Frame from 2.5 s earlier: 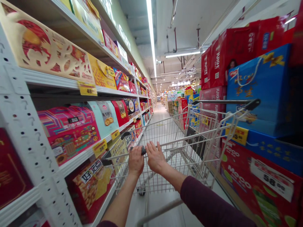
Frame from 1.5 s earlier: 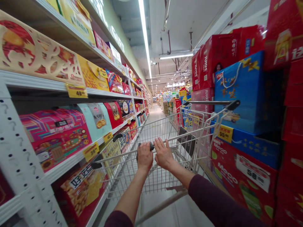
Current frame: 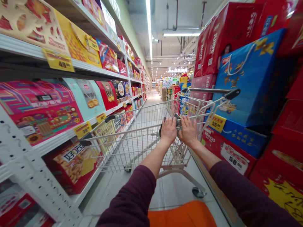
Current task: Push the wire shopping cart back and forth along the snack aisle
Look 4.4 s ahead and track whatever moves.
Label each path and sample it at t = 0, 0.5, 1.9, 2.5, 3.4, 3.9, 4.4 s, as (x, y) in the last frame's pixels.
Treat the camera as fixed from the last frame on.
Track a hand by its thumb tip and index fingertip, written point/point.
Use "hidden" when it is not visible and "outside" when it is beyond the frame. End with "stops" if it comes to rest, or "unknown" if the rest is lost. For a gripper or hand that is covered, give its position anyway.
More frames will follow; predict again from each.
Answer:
dark gray cleaning cloth: (176, 120) (171, 126) (156, 125) (146, 127) (136, 130) (137, 131) (133, 134)
left hand: (175, 126)/(175, 118) (185, 124)/(187, 116) (154, 127)/(156, 121) (142, 129)/(146, 123) (132, 132)/(136, 126) (133, 133)/(137, 127) (130, 136)/(134, 129)
right hand: (181, 130)/(181, 118) (188, 126)/(187, 116) (161, 132)/(158, 122) (156, 133)/(154, 122) (157, 135)/(154, 124) (160, 136)/(159, 124) (150, 141)/(147, 129)

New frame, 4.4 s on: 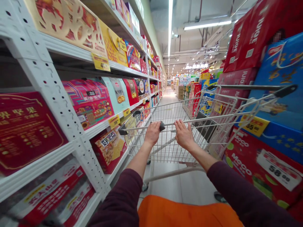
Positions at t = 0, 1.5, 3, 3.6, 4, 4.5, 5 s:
dark gray cleaning cloth: (161, 126) (133, 131) (171, 124) (184, 122) (191, 120) (204, 116) hidden
left hand: (158, 128)/(161, 122) (132, 132)/(134, 126) (168, 126)/(171, 121) (182, 124)/(183, 118) (189, 122)/(191, 117) (204, 120)/(206, 114) (204, 114)/(205, 104)
right hand: (178, 135)/(174, 123) (161, 137)/(157, 127) (178, 133)/(176, 121) (189, 131)/(187, 119) (196, 130)/(195, 118) (210, 125)/(208, 115) (206, 125)/(203, 113)

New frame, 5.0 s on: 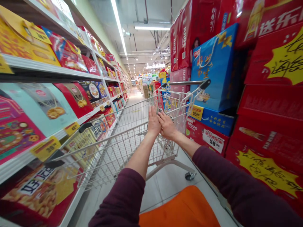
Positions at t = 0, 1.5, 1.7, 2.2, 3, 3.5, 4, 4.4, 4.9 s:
dark gray cleaning cloth: hidden (155, 121) (153, 121) (138, 127) (133, 131) (153, 122) (132, 132) (123, 136) (114, 141)
left hand: (157, 116)/(156, 106) (132, 143)/(129, 129) (127, 145)/(123, 131) (121, 148)/(118, 133) (118, 150)/(114, 136) (111, 152)/(108, 138) (110, 156)/(103, 141) (105, 161)/(97, 145) (97, 165)/(89, 149)
right hand: (161, 127)/(156, 115) (160, 121)/(155, 119) (157, 122)/(152, 119) (144, 128)/(139, 125) (137, 130)/(132, 128) (158, 122)/(152, 119) (137, 132)/(131, 128) (128, 137)/(121, 133) (118, 142)/(112, 138)

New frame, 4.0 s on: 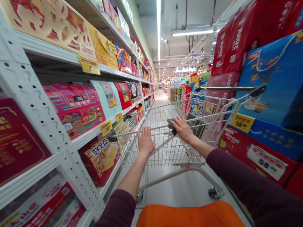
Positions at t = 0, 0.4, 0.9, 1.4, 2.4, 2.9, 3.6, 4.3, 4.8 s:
dark gray cleaning cloth: (172, 125) (164, 128) (157, 130) (153, 130) (141, 133) (136, 132) (145, 132) (165, 127) (177, 125)
left hand: (153, 141)/(149, 128) (149, 144)/(145, 130) (143, 145)/(139, 131) (140, 145)/(137, 131) (134, 146)/(129, 133) (131, 147)/(127, 134) (139, 146)/(137, 132) (151, 143)/(150, 129) (161, 140)/(161, 126)
right hand: (177, 126)/(171, 122) (168, 129)/(163, 124) (161, 131)/(156, 127) (157, 132)/(152, 128) (144, 135)/(140, 130) (139, 136)/(135, 131) (148, 134)/(144, 129) (169, 128)/(165, 123) (181, 126)/(176, 121)

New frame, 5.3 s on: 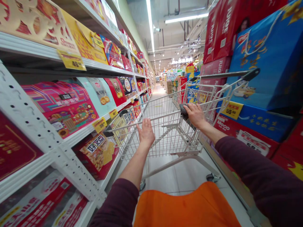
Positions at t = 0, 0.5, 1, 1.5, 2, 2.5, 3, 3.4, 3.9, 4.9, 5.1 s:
dark gray cleaning cloth: (184, 112) (190, 109) (199, 107) (191, 109) (185, 110) (178, 113) (170, 114) (164, 117) (161, 118) (156, 120) (153, 121)
left hand: (151, 133)/(149, 119) (157, 130)/(156, 117) (164, 128)/(161, 115) (165, 128)/(160, 115) (164, 128)/(160, 115) (162, 129)/(158, 116) (157, 131)/(153, 117) (154, 132)/(150, 118) (150, 133)/(146, 120) (140, 136)/(136, 123) (141, 136)/(137, 123)
right hand: (188, 112)/(183, 107) (195, 109)/(190, 104) (203, 106)/(199, 101) (195, 108)/(191, 104) (189, 110)/(185, 106) (181, 112)/(177, 108) (174, 114)/(170, 110) (168, 117)/(163, 112) (164, 118)/(160, 114) (161, 121)/(155, 116) (157, 122)/(152, 118)

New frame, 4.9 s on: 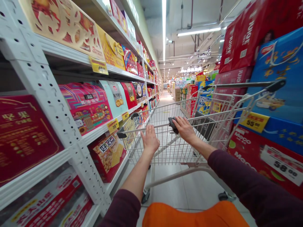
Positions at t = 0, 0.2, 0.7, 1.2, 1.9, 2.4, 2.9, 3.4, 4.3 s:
dark gray cleaning cloth: (173, 124) (170, 125) (162, 127) (156, 128) (148, 130) (140, 131) (133, 132) (145, 137) (148, 155)
left hand: (156, 139)/(153, 126) (156, 139)/(153, 126) (152, 141)/(148, 127) (146, 141)/(143, 128) (141, 143)/(138, 129) (131, 144)/(130, 132) (130, 144)/(129, 132) (132, 150)/(133, 135) (150, 154)/(149, 150)
right hand: (178, 126)/(172, 121) (174, 127)/(169, 122) (166, 129)/(161, 124) (161, 131)/(155, 126) (151, 133)/(147, 128) (144, 134)/(139, 130) (137, 136)/(132, 135) (148, 144)/(145, 144) (148, 163)/(144, 151)

